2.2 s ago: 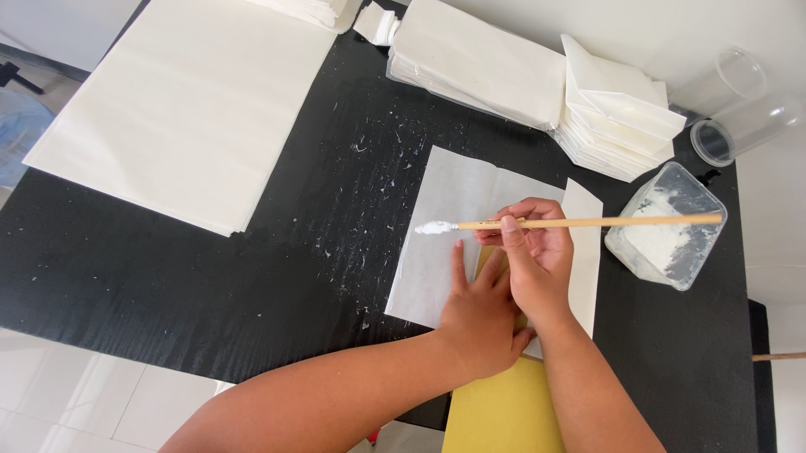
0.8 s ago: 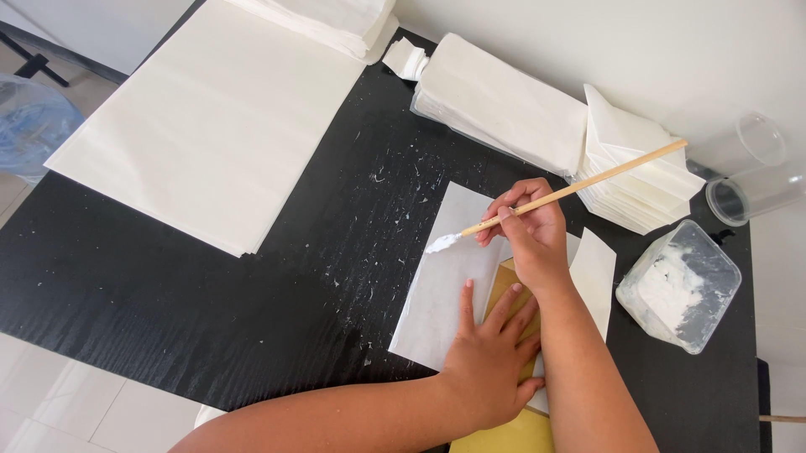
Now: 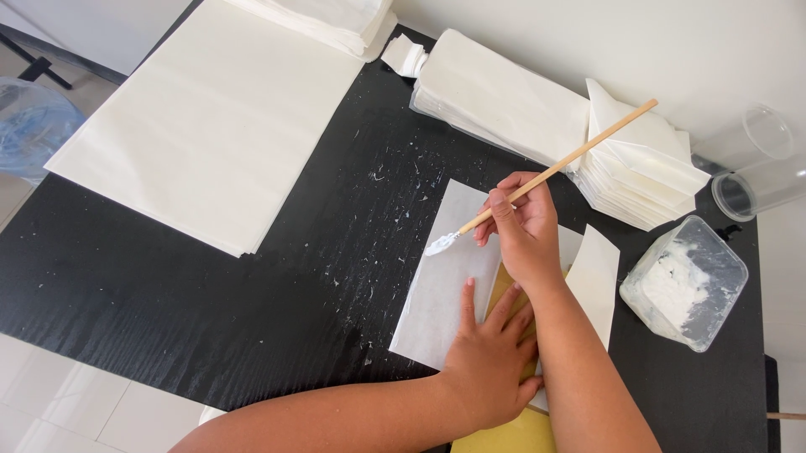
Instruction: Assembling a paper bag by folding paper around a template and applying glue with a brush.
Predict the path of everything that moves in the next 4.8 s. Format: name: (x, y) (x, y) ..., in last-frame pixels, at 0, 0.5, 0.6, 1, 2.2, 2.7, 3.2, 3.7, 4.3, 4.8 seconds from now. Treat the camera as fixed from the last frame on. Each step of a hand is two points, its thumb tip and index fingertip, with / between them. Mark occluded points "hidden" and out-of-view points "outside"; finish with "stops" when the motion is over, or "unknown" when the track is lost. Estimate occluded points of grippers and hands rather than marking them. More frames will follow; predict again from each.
wooden glue brush: (542, 177) (549, 179) (537, 181) (537, 182) (574, 174) (583, 178) (550, 193) (546, 190) (545, 189) (572, 189)
right hand: (494, 192)/(499, 189) (502, 192)/(507, 188) (488, 199)/(495, 195) (485, 204)/(492, 199) (506, 188)/(511, 185) (511, 186)/(521, 185) (509, 205)/(513, 196) (513, 198)/(517, 189) (505, 198)/(511, 189) (517, 195)/(530, 189)

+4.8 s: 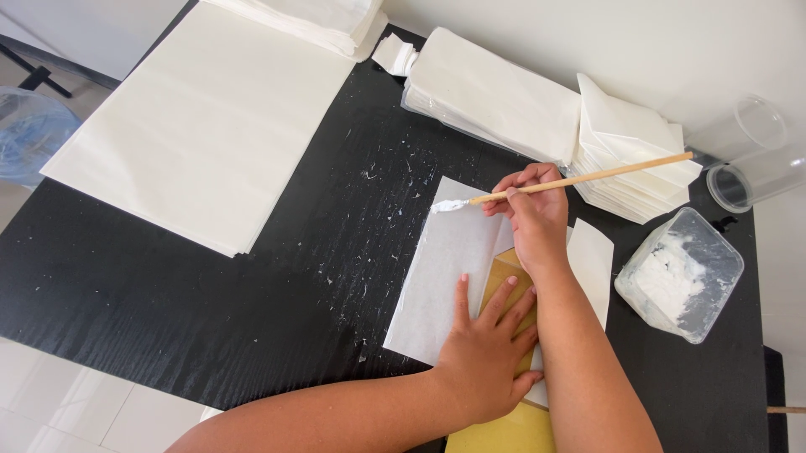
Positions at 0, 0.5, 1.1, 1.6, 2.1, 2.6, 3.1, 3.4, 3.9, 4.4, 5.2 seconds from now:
wooden glue brush: (562, 182) (549, 184) (562, 175) (582, 173) (582, 175) (569, 173) (571, 186) (571, 183) (577, 187) (577, 208) (574, 197)
right hand: (508, 190)/(521, 184) (505, 198)/(512, 187) (505, 182)/(518, 182) (512, 175)/(526, 176) (515, 176)/(530, 177) (505, 178)/(520, 176) (513, 189)/(525, 179) (510, 186)/(522, 179) (508, 186)/(522, 179) (500, 197)/(505, 202) (509, 192)/(522, 191)

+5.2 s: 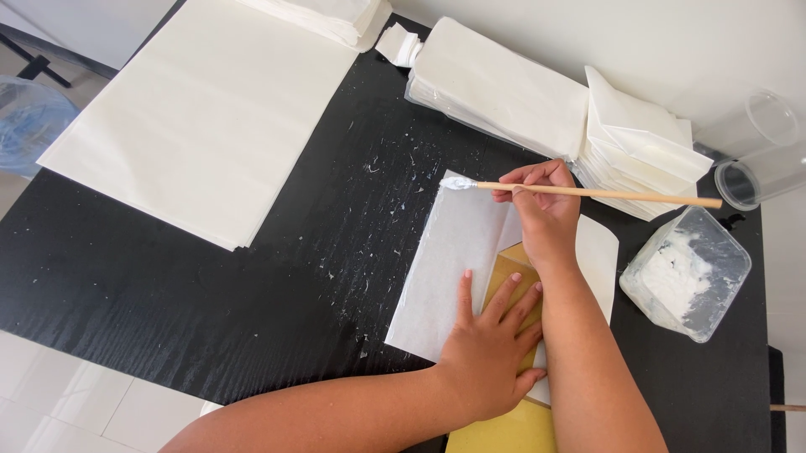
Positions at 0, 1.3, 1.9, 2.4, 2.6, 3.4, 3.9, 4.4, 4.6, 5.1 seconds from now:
wooden glue brush: (581, 193) (574, 197) (593, 175) (594, 170) (597, 165) (587, 170) (583, 180) (571, 174) stops
right hand: (514, 187)/(527, 186) (516, 192)/(527, 174) (529, 170)/(533, 172) (521, 162)/(527, 165) (527, 165)/(534, 170) (523, 162)/(531, 167) (524, 169)/(535, 169) stops

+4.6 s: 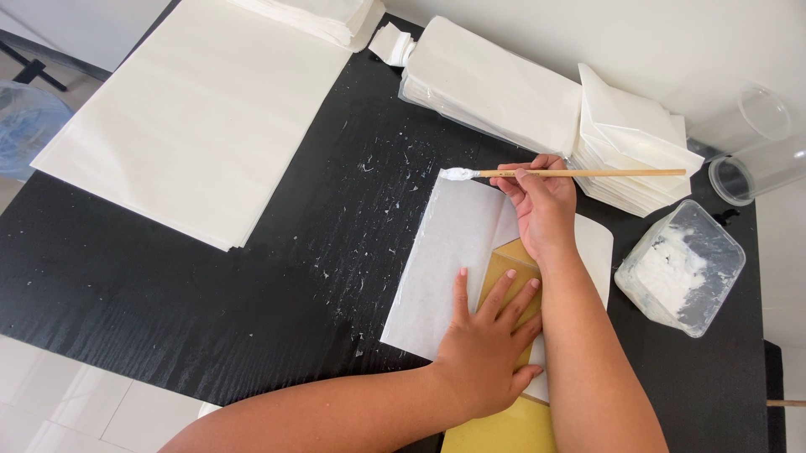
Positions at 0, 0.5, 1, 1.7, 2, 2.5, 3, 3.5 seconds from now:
wooden glue brush: (563, 172) (565, 171) (567, 171) (533, 168) (530, 162) (547, 205) (536, 204) (535, 200)
right hand: (520, 170)/(535, 169) (515, 172)/(531, 172) (518, 163)/(533, 166) (583, 174)/(536, 175) (541, 188)/(545, 159) (524, 201)/(510, 191) (517, 200)/(502, 191) (517, 197)/(502, 185)

